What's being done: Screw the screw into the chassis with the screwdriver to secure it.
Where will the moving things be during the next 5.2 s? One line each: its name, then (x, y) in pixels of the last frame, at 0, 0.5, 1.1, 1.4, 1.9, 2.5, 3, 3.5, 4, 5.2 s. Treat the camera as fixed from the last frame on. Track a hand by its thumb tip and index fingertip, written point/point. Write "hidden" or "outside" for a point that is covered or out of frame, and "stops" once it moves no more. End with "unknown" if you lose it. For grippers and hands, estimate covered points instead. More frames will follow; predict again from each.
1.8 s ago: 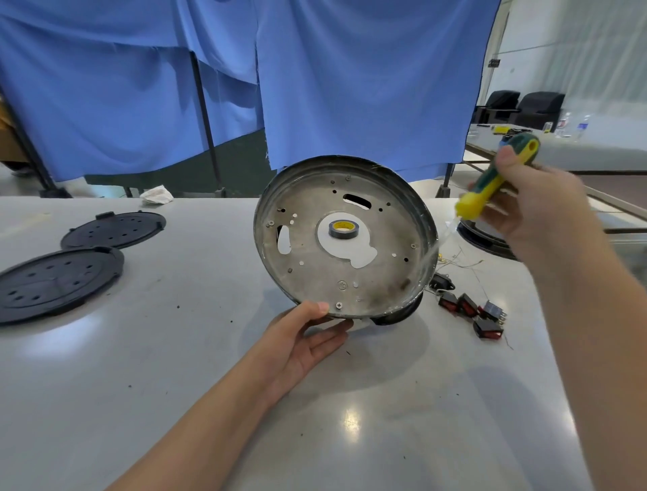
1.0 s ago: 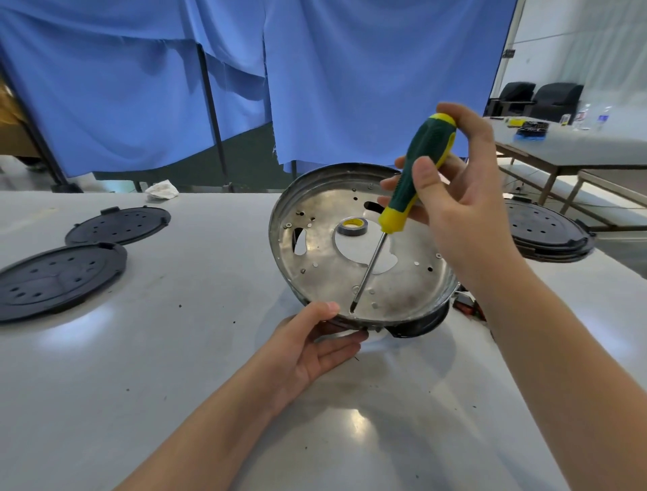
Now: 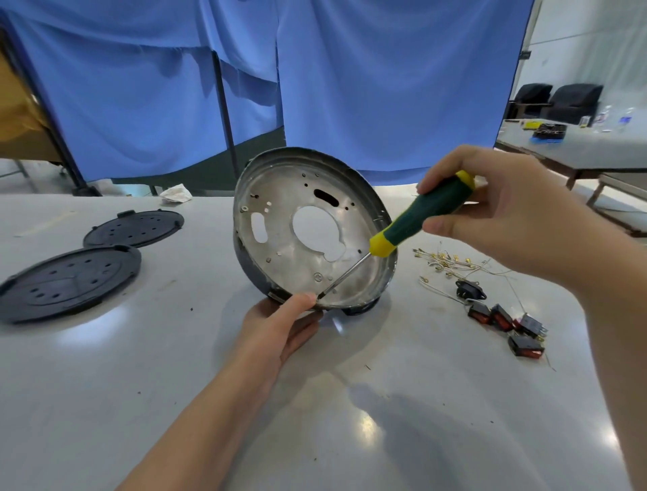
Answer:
round black housing with metal chassis plate: (314, 231) (303, 238) (341, 247) (383, 263) (449, 319) (440, 331) (438, 332) stops
green and yellow screwdriver: (396, 233) (395, 244) (410, 254) (429, 230) (442, 239) (379, 236) (392, 235) (387, 236) (385, 238) (384, 243)
left hand: (314, 297)/(312, 294) (305, 292)/(310, 298) (324, 302)/(328, 308) (358, 314)/(365, 325) (383, 326)/(376, 347) (365, 319)/(373, 355) (363, 321)/(369, 356) (361, 320)/(364, 353) (367, 318)/(361, 352) (365, 330)/(359, 351)
right hand: (418, 227)/(418, 196) (426, 250)/(420, 229) (429, 256)/(417, 218) (433, 151)/(426, 161) (436, 145)/(456, 159) (396, 151)/(354, 120) (411, 138)/(374, 134) (403, 149)/(367, 129) (382, 147)/(371, 131) (363, 146)/(367, 162)

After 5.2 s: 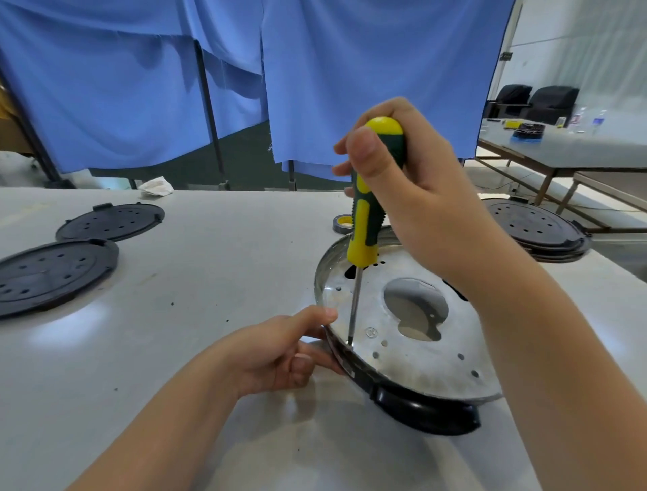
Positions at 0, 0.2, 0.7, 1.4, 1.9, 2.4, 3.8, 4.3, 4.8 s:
round black housing with metal chassis plate: (417, 324) (402, 317) (376, 329) (421, 332) (432, 334) stops
green and yellow screwdriver: (366, 231) (363, 220) (322, 225) (379, 244) (365, 237) (362, 238) (376, 242) (379, 246) (384, 242)
left hand: (348, 320)/(343, 342) (321, 309)/(308, 337) (289, 312)/(283, 342) (332, 318)/(332, 352) (337, 318)/(343, 353) (335, 322)/(343, 360) (336, 321)/(338, 354) stops
right hand: (344, 132)/(350, 149) (360, 112)/(358, 121) (343, 138)/(317, 129) (351, 136)/(389, 160) (362, 158)/(322, 139) (338, 133)/(328, 148) (365, 135)/(355, 163) (344, 152)/(352, 165) (359, 137)/(388, 164)

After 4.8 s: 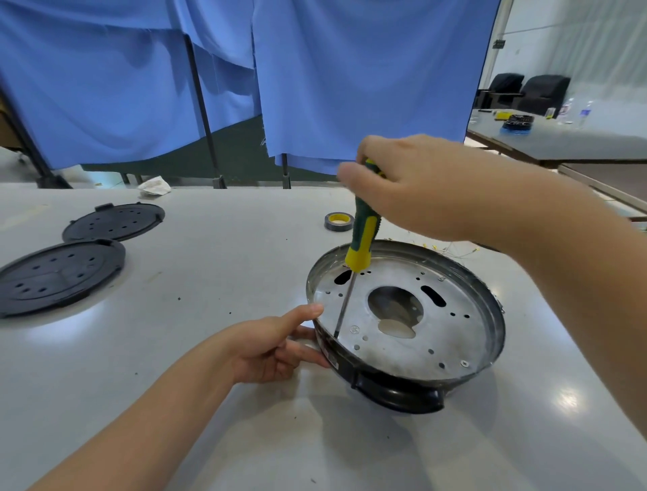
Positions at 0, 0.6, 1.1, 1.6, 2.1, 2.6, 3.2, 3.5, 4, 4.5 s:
round black housing with metal chassis plate: (404, 321) (404, 321) (403, 322) (403, 321) (402, 322) (403, 321) (406, 324) (403, 323) (425, 351) (417, 339)
green and yellow screwdriver: (361, 247) (361, 249) (355, 247) (354, 248) (349, 248) (348, 251) (348, 254) (341, 252) (346, 255) (331, 260)
left hand: (325, 312)/(328, 340) (325, 312)/(328, 341) (325, 313)/(329, 341) (323, 312)/(328, 341) (323, 311)/(329, 343) (325, 313)/(331, 344) (325, 313)/(327, 342) (323, 315)/(324, 341) (318, 319)/(313, 337) (323, 311)/(319, 338)
right hand: (337, 164)/(364, 182) (340, 164)/(336, 169) (317, 187)/(379, 180) (334, 176)/(371, 193) (340, 176)/(344, 185) (336, 184)/(322, 189) (319, 205)/(360, 196) (319, 194)/(342, 193) (307, 193)/(386, 189) (304, 214)/(335, 201)

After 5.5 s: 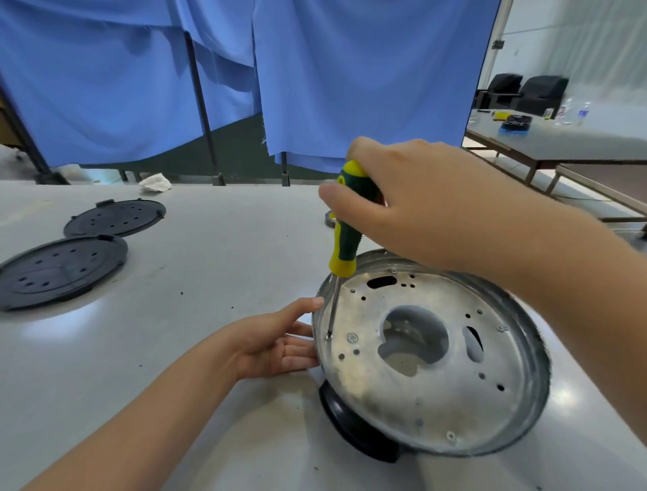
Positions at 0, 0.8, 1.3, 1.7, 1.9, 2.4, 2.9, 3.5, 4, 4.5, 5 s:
round black housing with metal chassis plate: (428, 351) (425, 348) (426, 348) (424, 348) (424, 347) (388, 337) (375, 315) (375, 314) (375, 314) (374, 277) (361, 213)
green and yellow screwdriver: hidden (348, 262) (351, 260) (351, 268) (358, 267) (450, 206) (504, 234) (518, 291) (535, 294) stops
left hand: (328, 308)/(324, 338) (332, 323)/(322, 325) (342, 327)/(330, 328) (341, 325)/(332, 328) (341, 325)/(332, 327) (305, 313)/(308, 313) (298, 294)/(303, 293) (305, 289)/(304, 298) (301, 294)/(298, 299) (308, 259)/(324, 259) (344, 260)/(322, 194)
right hand: (317, 184)/(372, 195) (338, 205)/(310, 200) (311, 198)/(371, 193) (312, 188)/(387, 192) (306, 192)/(382, 194) (480, 157)/(474, 185) (502, 242)/(487, 252) (511, 304)/(528, 304) (438, 280)/(454, 292) (453, 242)/(457, 264) (449, 223)/(415, 237)

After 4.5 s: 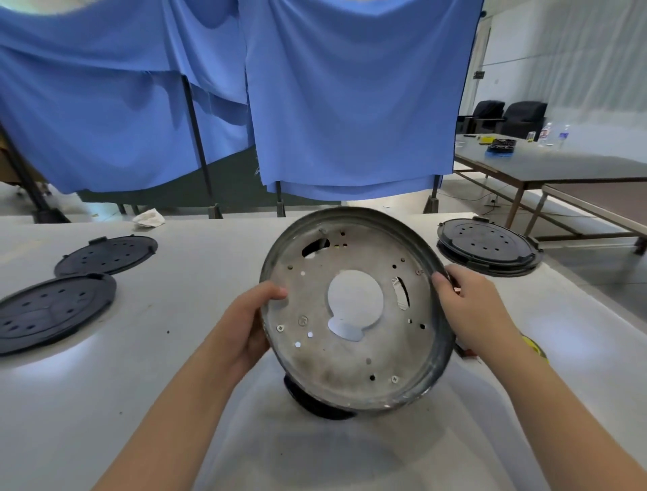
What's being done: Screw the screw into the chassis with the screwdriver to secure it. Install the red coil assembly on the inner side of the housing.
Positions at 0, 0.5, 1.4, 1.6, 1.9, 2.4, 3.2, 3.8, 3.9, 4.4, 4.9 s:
round black housing with metal chassis plate: (357, 311) (337, 251) (346, 306) (344, 321) (345, 329) (337, 334) (339, 342) (345, 343) stops
red and black rocker switch: (465, 350) (465, 350) (465, 350) (465, 350) (465, 350) (465, 350) (446, 330) (443, 327) (445, 323) (391, 303) (365, 326)
left hand: (289, 296)/(305, 295) (321, 298)/(299, 234) (276, 257)/(265, 241) (267, 272)/(267, 273) (275, 305)/(288, 296) (269, 330)/(273, 279) (296, 304)/(279, 344) (303, 309)/(289, 346) (303, 309)/(288, 347) (321, 317)/(306, 354) (344, 336)/(344, 322)
right hand: (434, 272)/(439, 294) (427, 255)/(395, 269) (420, 287)/(400, 281) (416, 295)/(392, 290) (417, 300)/(393, 295) (400, 276)/(378, 289) (446, 339)/(444, 324) (455, 324)/(447, 327) (458, 307)/(448, 317) (402, 296)/(384, 296) (368, 328)/(356, 315)

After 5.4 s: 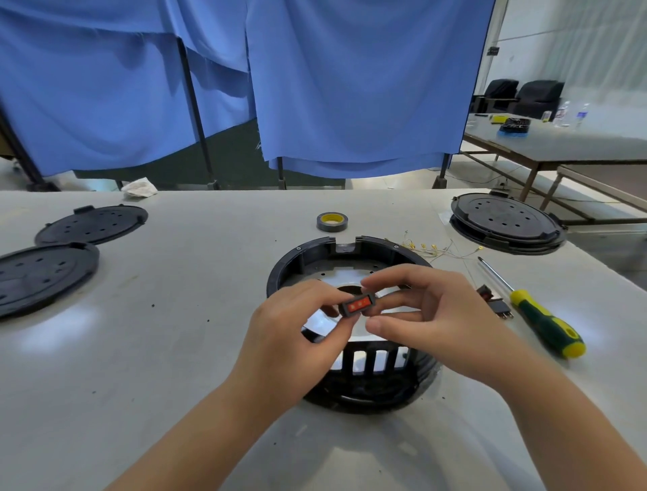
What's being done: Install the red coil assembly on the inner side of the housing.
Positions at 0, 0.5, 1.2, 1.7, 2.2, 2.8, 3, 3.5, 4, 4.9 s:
red and black rocker switch: (358, 304) (352, 304) (349, 328) (339, 344) (330, 386) (330, 391) (329, 385) (327, 383) (330, 376) (331, 374)
left hand: (356, 308)/(356, 298) (360, 316)/(346, 302) (356, 378)/(339, 353) (321, 366)/(354, 334) (314, 361)/(352, 348) (332, 390)/(351, 350) (335, 393)/(350, 347) (338, 390)/(349, 345) (340, 383)/(351, 348) (336, 375)/(354, 334)
right hand: (366, 327)/(358, 290) (351, 324)/(349, 287) (352, 349)/(341, 313) (345, 359)/(338, 323) (346, 377)/(352, 358) (343, 388)/(348, 363) (339, 386)/(345, 362) (339, 396)/(337, 357) (346, 376)/(343, 344) (346, 368)/(341, 347)

